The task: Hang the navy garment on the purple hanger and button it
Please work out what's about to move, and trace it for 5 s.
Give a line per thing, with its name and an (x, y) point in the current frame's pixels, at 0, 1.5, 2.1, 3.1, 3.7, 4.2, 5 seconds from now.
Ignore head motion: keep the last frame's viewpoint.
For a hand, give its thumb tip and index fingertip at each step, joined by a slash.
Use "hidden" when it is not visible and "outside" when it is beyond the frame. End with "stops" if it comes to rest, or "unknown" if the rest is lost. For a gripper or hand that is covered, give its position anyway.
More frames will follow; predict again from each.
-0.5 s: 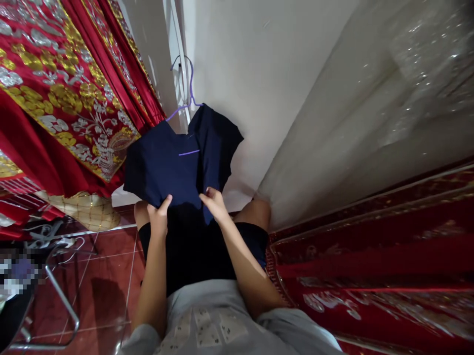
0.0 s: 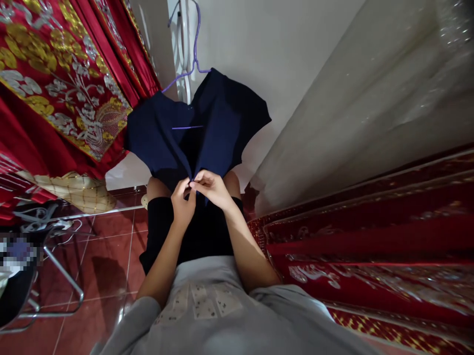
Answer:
navy garment: (194, 133) (192, 134) (191, 131) (191, 143) (183, 139) (193, 173) (200, 161)
left hand: (198, 187)/(195, 177) (196, 189)/(200, 181) (203, 189)/(208, 184) (196, 105)/(195, 105) (112, 94)/(117, 104) (165, 145)/(165, 150) (161, 166)/(153, 173)
right hand: (190, 183)/(196, 183) (196, 181)/(195, 182) (217, 69)/(213, 83) (193, 102)/(197, 115) (199, 152)/(200, 155) (198, 175)/(195, 169) (216, 111)/(223, 118)

